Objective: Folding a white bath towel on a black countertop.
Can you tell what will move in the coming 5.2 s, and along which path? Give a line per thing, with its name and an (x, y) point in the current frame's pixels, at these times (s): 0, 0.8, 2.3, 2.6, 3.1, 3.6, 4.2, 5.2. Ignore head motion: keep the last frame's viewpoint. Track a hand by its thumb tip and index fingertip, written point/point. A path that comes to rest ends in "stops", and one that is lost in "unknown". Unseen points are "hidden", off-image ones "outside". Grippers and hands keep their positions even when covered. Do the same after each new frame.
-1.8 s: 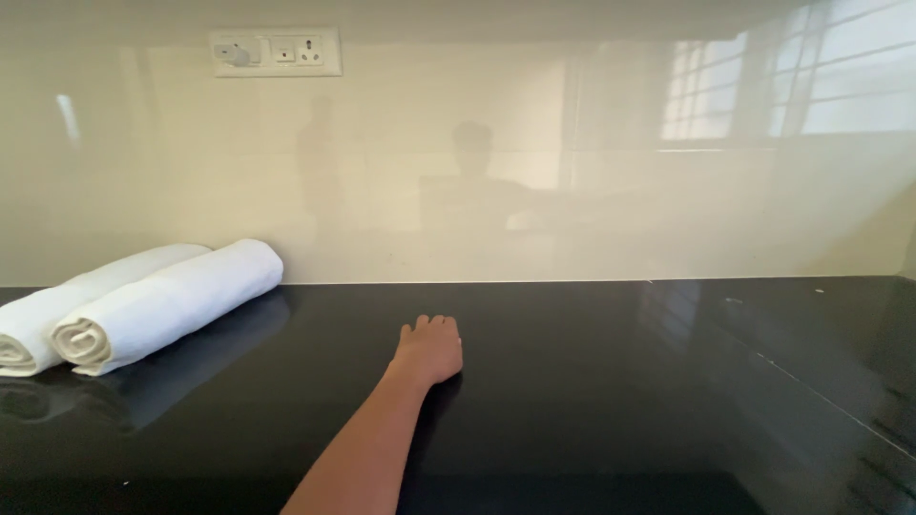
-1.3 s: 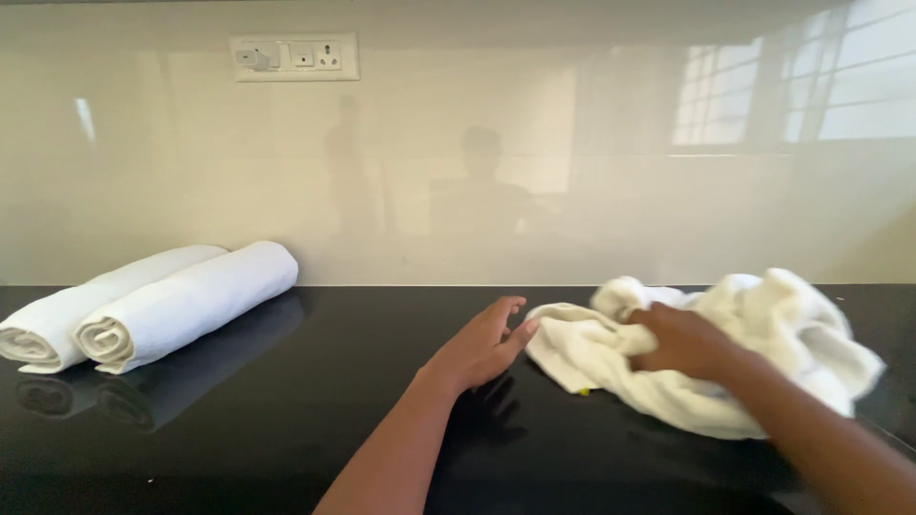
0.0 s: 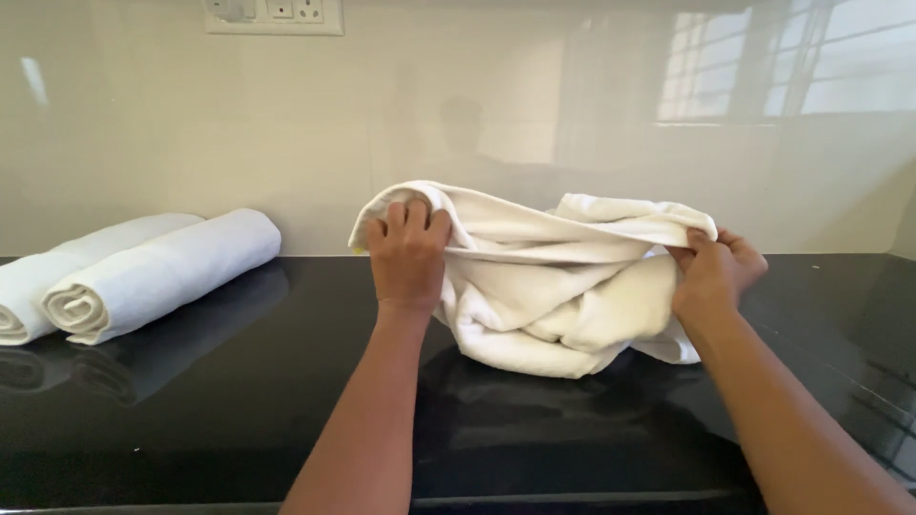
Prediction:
white bath towel: (544, 283) (550, 311) (609, 315) (582, 325) (574, 343) (579, 281) (537, 321) (483, 303)
left hand: (438, 229)/(438, 226) (568, 284)/(568, 256) (436, 249)/(431, 231) (567, 357)/(546, 274) (514, 337)/(482, 241) (429, 228)/(436, 213) (534, 281)/(552, 247) (466, 217)/(461, 215)
right hand: (692, 229)/(698, 225) (586, 275)/(581, 254) (720, 232)/(718, 243) (601, 289)/(612, 260) (579, 329)/(587, 288) (591, 270)/(618, 245) (568, 270)/(581, 249) (571, 218)/(576, 225)

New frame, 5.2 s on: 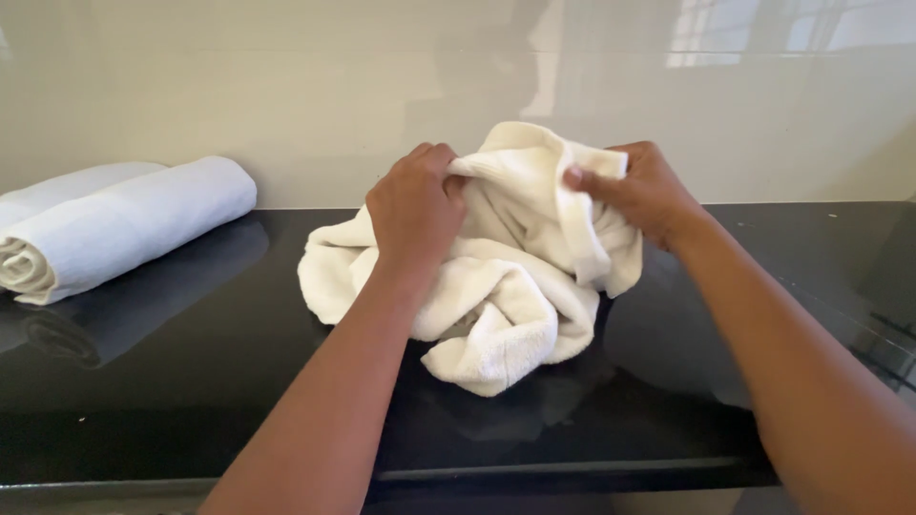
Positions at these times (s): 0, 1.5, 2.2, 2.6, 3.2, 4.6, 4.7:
white bath towel: (479, 265) (465, 262) (465, 275) (550, 244) (464, 271) (457, 260) (449, 258)
left hand: (459, 173)/(453, 170) (574, 198)/(534, 160) (588, 253)/(576, 223) (496, 238)/(497, 206) (216, 238)/(213, 201) (528, 274)/(527, 200) (529, 259)/(548, 214)
right hand: (572, 172)/(577, 180) (606, 145)/(597, 77) (632, 139)/(622, 149) (755, 118)/(747, 152) (761, 191)/(780, 190) (574, 229)/(591, 233) (553, 243)/(564, 241)

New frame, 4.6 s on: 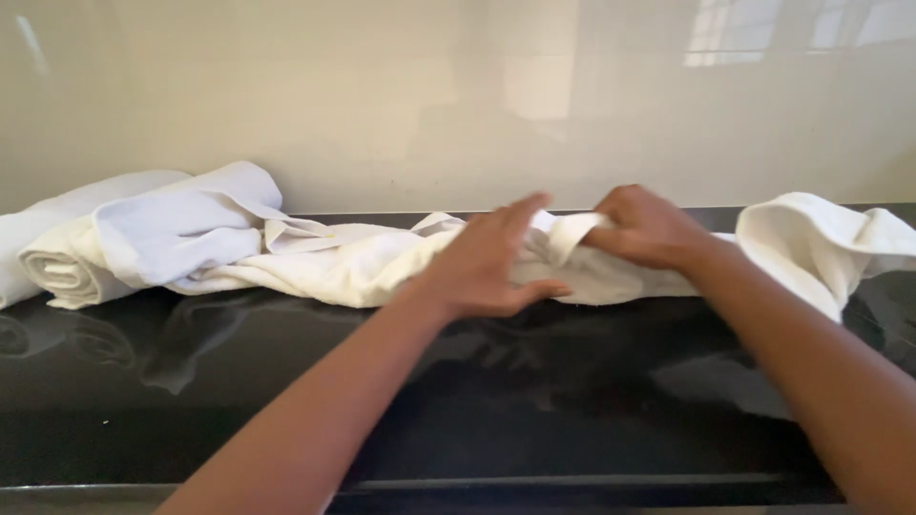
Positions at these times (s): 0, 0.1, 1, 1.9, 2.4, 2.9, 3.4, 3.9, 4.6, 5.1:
white bath towel: (472, 260) (466, 259) (492, 279) (520, 256) (531, 239) (522, 245) (515, 265) (520, 256) (525, 260) (517, 262)
left hand: (546, 275)/(545, 201) (547, 260)/(566, 215) (451, 321)/(426, 270) (477, 285)/(465, 272) (367, 222)/(373, 198) (489, 272)/(485, 260) (452, 321)/(404, 284) (409, 280)/(428, 234) (494, 275)/(433, 264) (387, 268)/(356, 265)
right hand: (591, 229)/(608, 233) (571, 243)/(582, 241) (652, 261)/(673, 240) (657, 252)/(640, 237) (743, 211)/(760, 199) (525, 298)/(518, 280) (614, 298)/(625, 309) (582, 278)/(621, 253) (584, 266)/(610, 250) (589, 269)/(612, 239)

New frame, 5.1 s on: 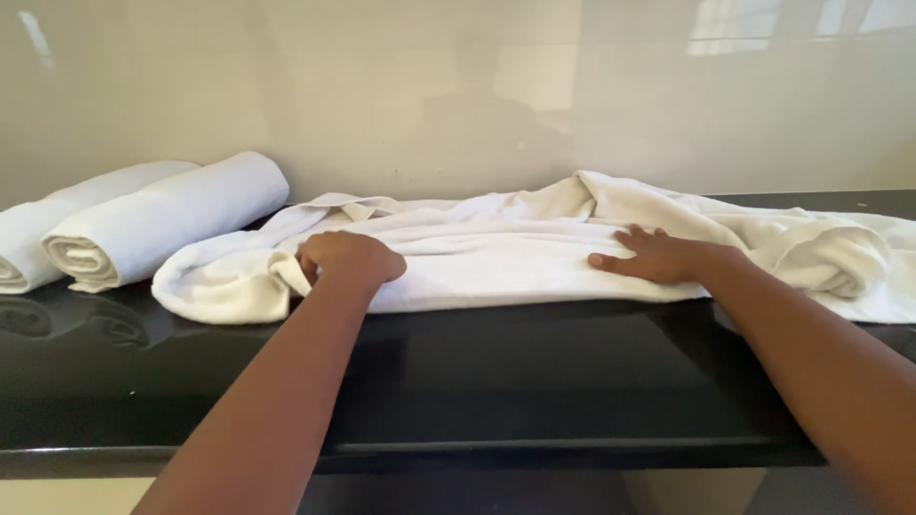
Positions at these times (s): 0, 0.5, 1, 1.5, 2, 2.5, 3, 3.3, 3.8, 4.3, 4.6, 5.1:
white bath towel: (522, 255) (531, 247) (533, 243) (538, 249) (553, 243) (566, 241) (557, 242) (536, 249) (529, 255) (524, 263) (524, 263) (536, 258)
left hand: (392, 261)/(361, 258) (361, 260)/(348, 225) (333, 269)/(320, 257) (283, 280)/(271, 267) (305, 281)/(275, 239) (383, 298)/(374, 271) (221, 252)/(235, 231) (156, 307)/(204, 268) (318, 296)/(318, 272) (440, 307)/(424, 291) (428, 317)/(424, 301) (391, 306)/(406, 292)
right hand: (596, 262)/(619, 231) (582, 245)/(595, 241) (569, 260)/(591, 235) (583, 265)/(594, 234) (455, 317)/(455, 279) (457, 255)/(475, 258) (443, 287)/(491, 274) (466, 304)/(463, 290) (435, 299)/(494, 308) (430, 304)/(468, 308) (467, 310)/(445, 305) (628, 316)/(591, 291)

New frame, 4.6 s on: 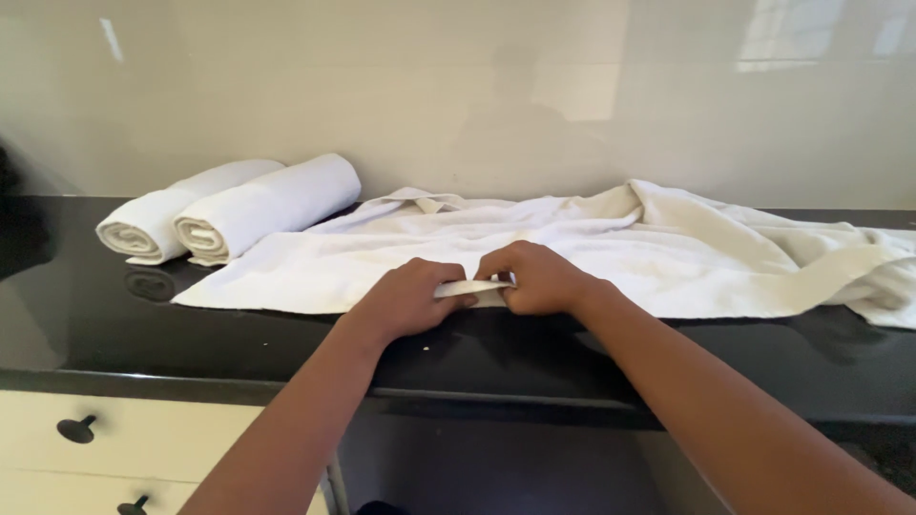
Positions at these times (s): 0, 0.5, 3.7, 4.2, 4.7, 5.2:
white bath towel: (558, 255) (569, 252) (580, 260) (577, 261) (595, 270) (605, 270)
left hand: (468, 301)/(465, 288) (433, 292)/(447, 280) (720, 318)/(725, 298) (721, 323)/(734, 297) (769, 367)/(722, 363) (563, 304)/(559, 283)
right hand: (504, 296)/(484, 291) (655, 309)/(620, 285) unknown

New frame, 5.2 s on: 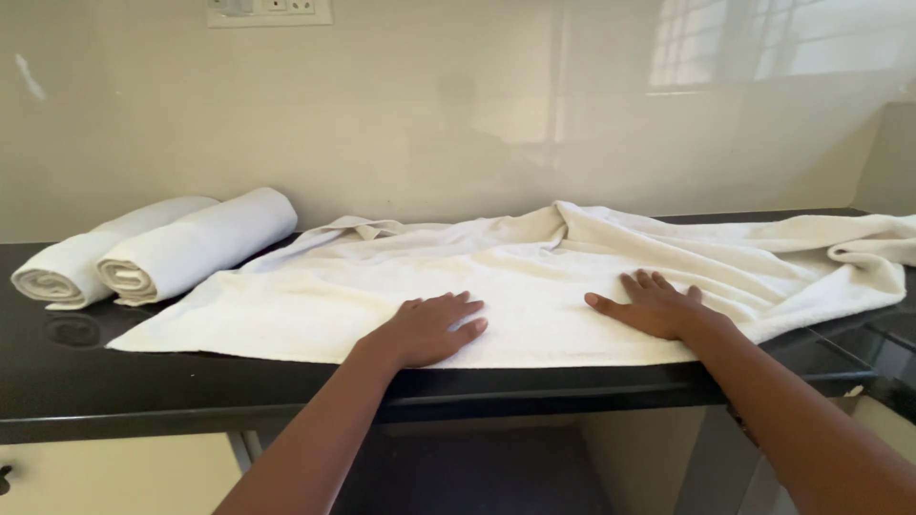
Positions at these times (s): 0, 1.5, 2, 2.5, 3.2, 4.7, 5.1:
white bath towel: (522, 289) (505, 287) (514, 288) (553, 287) (569, 297) (576, 303) (555, 302)
left hand: (479, 326)/(479, 304) (136, 338)/(95, 341) (236, 252)/(215, 249) (453, 196)/(445, 202) (498, 281)/(496, 276) (507, 258)/(495, 254) (540, 277)/(530, 271)
right hand: (590, 303)/(622, 275) (597, 303)/(623, 277) (593, 305)/(620, 278) (592, 304)/(621, 277) (777, 288)/(803, 288) outside (655, 250)/(647, 250)

